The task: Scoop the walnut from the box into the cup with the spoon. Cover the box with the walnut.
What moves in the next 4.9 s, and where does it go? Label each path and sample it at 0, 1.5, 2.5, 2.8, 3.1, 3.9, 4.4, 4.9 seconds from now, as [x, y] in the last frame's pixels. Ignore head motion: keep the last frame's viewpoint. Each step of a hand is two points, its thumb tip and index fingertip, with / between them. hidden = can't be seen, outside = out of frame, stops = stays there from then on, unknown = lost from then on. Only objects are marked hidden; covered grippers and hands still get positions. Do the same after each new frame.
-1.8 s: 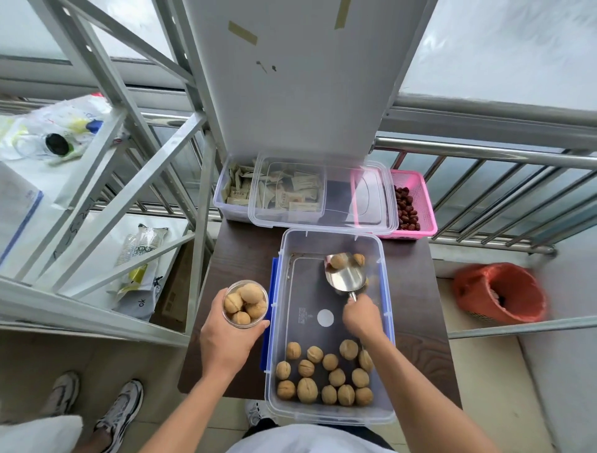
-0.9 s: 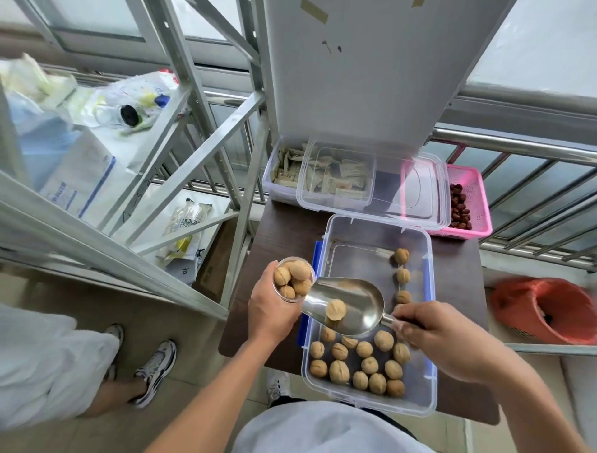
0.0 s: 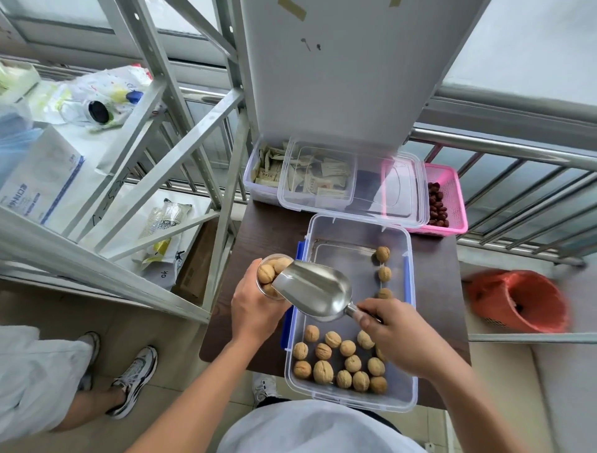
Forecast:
clear plastic cup: [275, 277] [274, 280] [279, 280] [270, 280] [263, 277] [266, 279] [265, 282] [279, 281]
metal scoop: [319, 291] [374, 260] [331, 294] [314, 281] [302, 284] [365, 289] [346, 280] [348, 281]
walnut: [384, 274] [367, 233] [276, 284] hidden hidden hidden hidden hidden
left hand: [295, 289]/[278, 268] [291, 301]/[258, 264] [298, 295]/[271, 264] [292, 297]/[275, 269] [284, 292]/[277, 267] [287, 296]/[257, 269] [286, 302]/[234, 259] [289, 309]/[248, 273]
right hand: [353, 309]/[368, 333] [380, 288]/[379, 310] [360, 301]/[388, 331] [351, 305]/[370, 331] [333, 312]/[347, 333] [375, 315]/[373, 332] [343, 312]/[344, 322] [359, 325]/[364, 332]

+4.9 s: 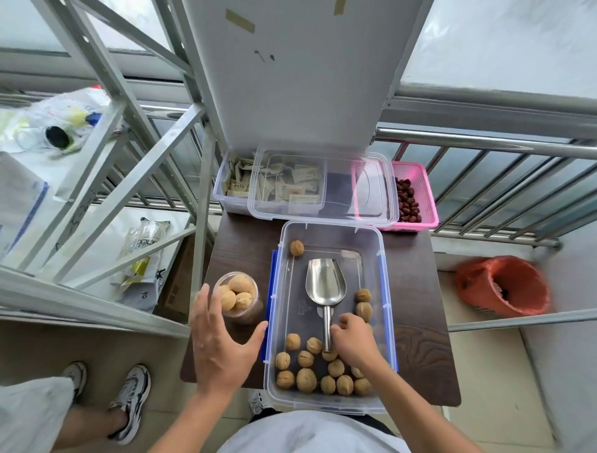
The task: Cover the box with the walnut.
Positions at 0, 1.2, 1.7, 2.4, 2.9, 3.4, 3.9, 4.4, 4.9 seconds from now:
clear plastic box lid: [323, 186] [324, 187] [326, 187] [327, 141] [336, 258] [331, 318] stops
left hand: [262, 320]/[217, 288] [297, 227]/[297, 220] [271, 202]/[248, 192] [262, 178]/[247, 177] [278, 230]/[283, 222] [289, 302]/[266, 281] [287, 298]/[267, 279] [288, 297]/[270, 294] [289, 297]/[261, 287]
right hand: [337, 328]/[341, 336] [332, 228]/[331, 217] [324, 228]/[333, 218] [362, 192]/[369, 183] [395, 231]/[407, 218] [379, 287]/[376, 291] [378, 284]/[389, 282] [375, 280]/[394, 295] [377, 291]/[389, 290]

